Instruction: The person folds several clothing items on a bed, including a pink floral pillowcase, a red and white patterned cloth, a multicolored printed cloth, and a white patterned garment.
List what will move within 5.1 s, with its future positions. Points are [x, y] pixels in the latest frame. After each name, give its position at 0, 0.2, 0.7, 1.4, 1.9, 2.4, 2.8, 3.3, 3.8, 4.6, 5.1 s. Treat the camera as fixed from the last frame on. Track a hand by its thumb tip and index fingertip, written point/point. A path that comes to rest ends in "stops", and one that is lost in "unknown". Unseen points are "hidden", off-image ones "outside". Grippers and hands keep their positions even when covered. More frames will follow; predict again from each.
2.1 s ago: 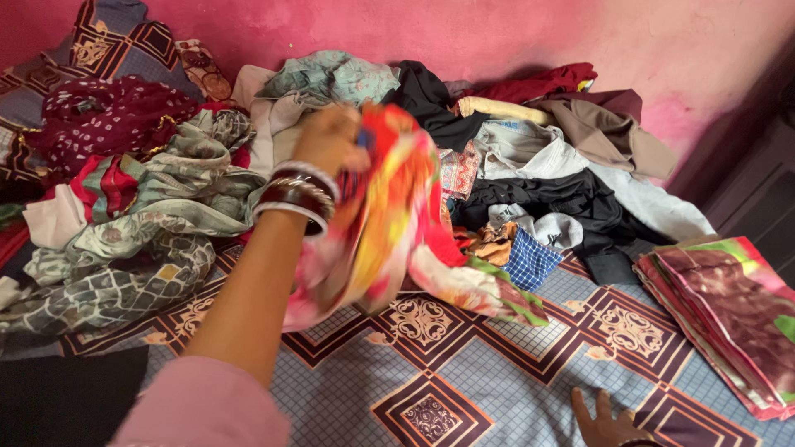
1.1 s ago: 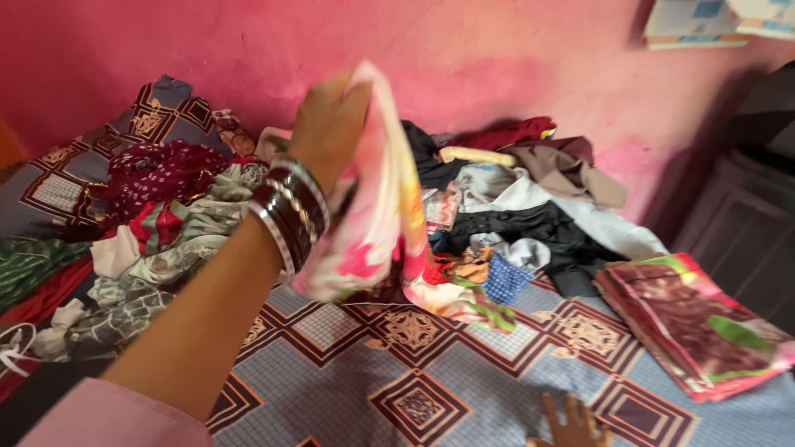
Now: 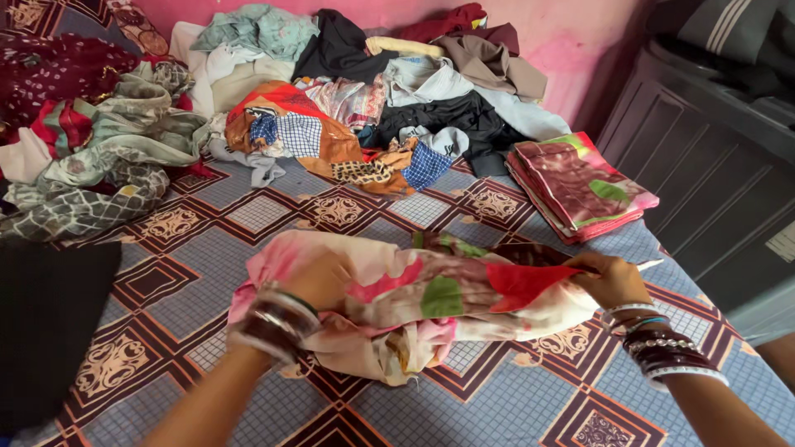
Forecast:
pink floral pillowcase: [410, 300] [405, 315] [417, 312] [379, 277] [344, 220] [417, 283] [404, 314] [405, 320] [386, 310] [376, 307] [376, 331]
left hand: [342, 291]/[344, 284] [372, 349]/[368, 334] [306, 343]/[296, 338] [145, 192]/[150, 177] outside [162, 180]/[164, 183] [221, 230]/[215, 233] [240, 237]/[234, 229] [309, 247]/[310, 237] [348, 251]/[352, 242] [187, 395]/[159, 371]
right hand: [574, 275]/[570, 260] [577, 281]/[574, 269] [589, 264]/[591, 253] [629, 212]/[633, 203] [681, 168]/[681, 158] [618, 213]/[618, 209] [575, 221]/[579, 222] [538, 234]/[538, 227] [350, 290]/[355, 286] [343, 252]/[342, 254] [369, 304]/[371, 281]

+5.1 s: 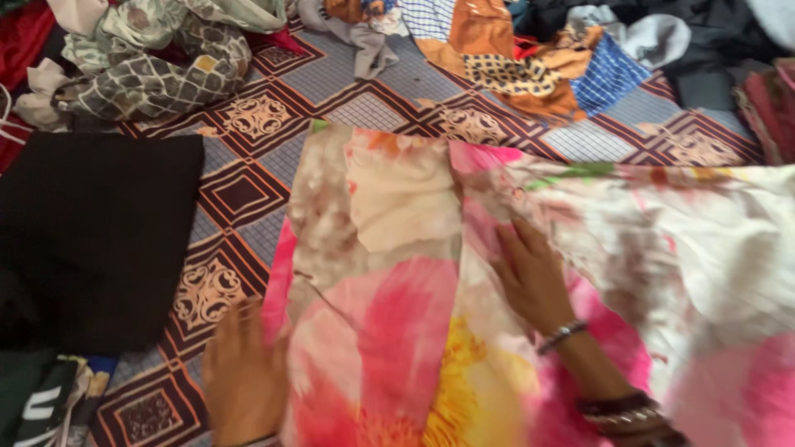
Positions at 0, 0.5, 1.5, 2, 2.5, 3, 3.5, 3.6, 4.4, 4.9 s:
pink floral pillowcase: [522, 310] [529, 378] [529, 378] [542, 349] [532, 338] [532, 338] [532, 338] [532, 338] [554, 373] [605, 349]
left hand: [283, 334]/[252, 305] [363, 423]/[351, 393] outside/[506, 398] outside outside outside/[583, 395] [484, 402]/[477, 355] [452, 390]/[451, 351] [441, 330]/[429, 273] [627, 385]/[633, 350]
right hand: [497, 259]/[503, 229] [445, 367]/[445, 330] outside outside outside outside/[610, 420] [582, 407]/[603, 366] [569, 400]/[587, 363] [483, 326]/[465, 305] [675, 417]/[647, 390]

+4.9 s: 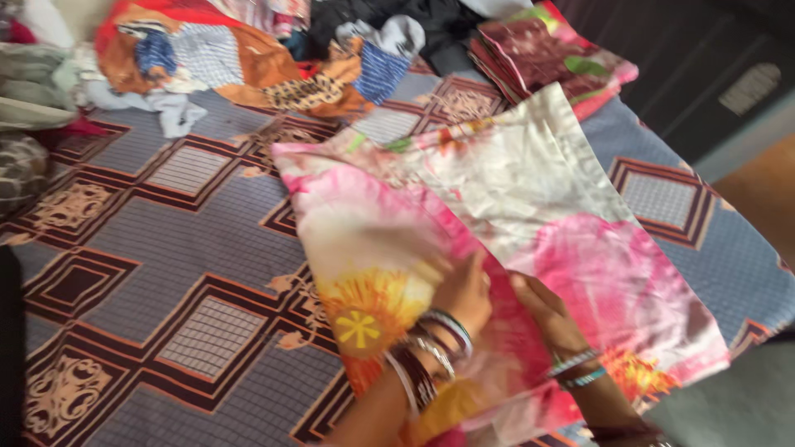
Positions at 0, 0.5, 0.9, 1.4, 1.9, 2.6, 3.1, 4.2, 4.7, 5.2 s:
pink floral pillowcase: [484, 267] [477, 257] [483, 260] [488, 247] [501, 242] [499, 239] [517, 226] [487, 200] [457, 38] [447, 298]
left hand: [486, 278]/[481, 251] [459, 208]/[440, 193] [440, 158]/[431, 152] [590, 131]/[572, 112] [603, 97]/[585, 87] [595, 405]/[592, 337] [467, 385]/[460, 341] outside [79, 7]/outside outside
right hand: [519, 284]/[503, 277] [501, 308]/[493, 290] [597, 325]/[579, 313] [701, 324]/[685, 315] [712, 324]/[730, 340] [701, 320]/[739, 329] [769, 285]/[765, 308] outside outside [634, 383]/[616, 362]

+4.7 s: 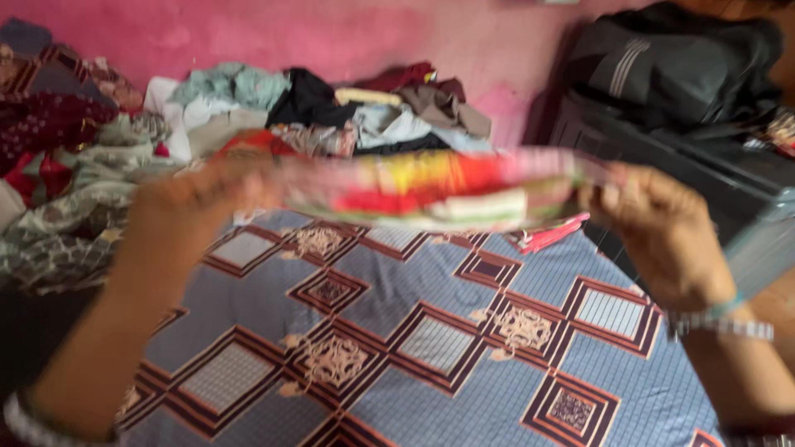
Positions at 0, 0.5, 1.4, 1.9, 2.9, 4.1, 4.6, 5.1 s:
pink floral pillowcase: [429, 192] [423, 383] [429, 358] [429, 358] [429, 358] [425, 367] [438, 356] [424, 375]
left hand: [249, 193]/[259, 180] outside [396, 336]/[400, 307] [368, 266]/[367, 246] [341, 312]/[329, 290] outside [302, 321]/[311, 309] [324, 290]/[322, 295]
right hand: [612, 194]/[603, 177] outside/[534, 442] [414, 335]/[413, 304] [401, 283]/[396, 261] [495, 313]/[508, 284] outside [556, 325]/[549, 313] [507, 293]/[504, 283]

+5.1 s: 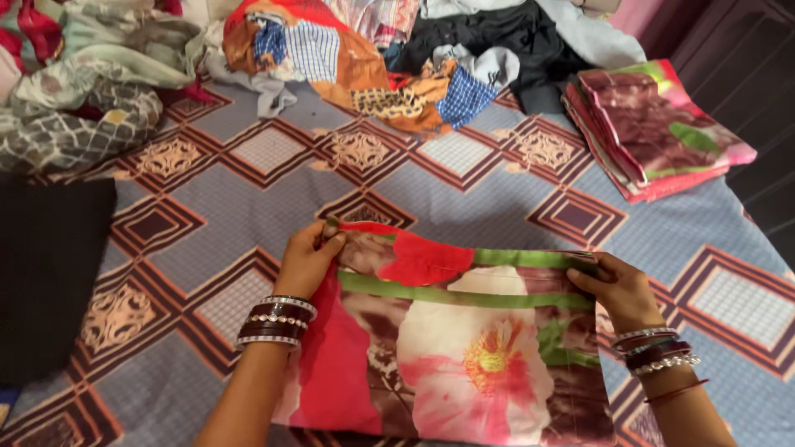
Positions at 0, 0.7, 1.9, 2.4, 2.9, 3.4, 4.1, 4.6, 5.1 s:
pink floral pillowcase: [447, 341] [434, 304] [435, 328] [438, 332] [505, 316] [509, 347] [503, 325] stops
left hand: [340, 238]/[337, 243] [313, 277]/[301, 280] [348, 281]/[336, 247] [304, 333]/[308, 304] [583, 367]/[550, 285] [505, 359]/[489, 312] [520, 351]/[509, 305] [490, 269]/[486, 235] [475, 313]/[452, 272]
right hand: [573, 275]/[570, 261] [535, 289]/[569, 245] [514, 301]/[533, 264] [430, 348]/[442, 305] [445, 357]/[455, 317] [508, 377]/[510, 340] [571, 340]/[589, 301] [492, 292]/[495, 253] [527, 374]/[544, 321]

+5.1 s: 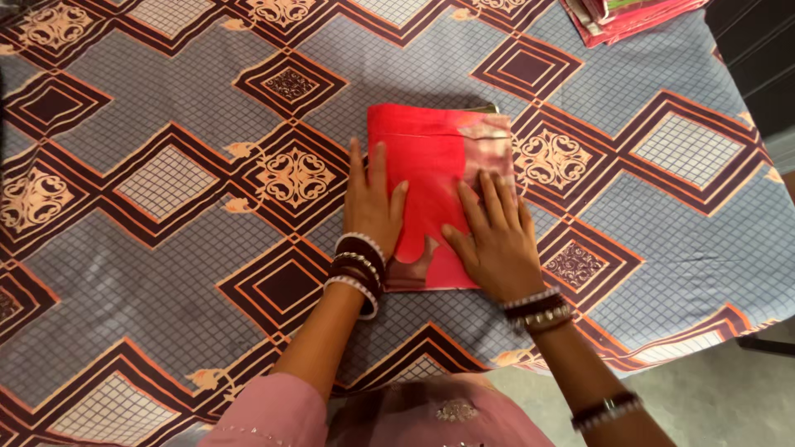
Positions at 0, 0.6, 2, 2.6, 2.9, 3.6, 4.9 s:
pink floral pillowcase: [441, 199] [435, 112] [450, 188] [454, 192] [445, 195] [445, 203] [445, 207]
left hand: [403, 183]/[376, 143] [425, 69]/[434, 55] [443, 170]/[427, 135] [378, 225]/[345, 206] [364, 209]/[346, 205] [365, 252]/[368, 268] [385, 150]/[373, 136]
right hand: [448, 231]/[465, 182] [504, 246]/[508, 208] [450, 185]/[460, 141] [509, 212]/[553, 174] [522, 205]/[513, 196] [517, 218]/[515, 198] [485, 154]/[505, 126]

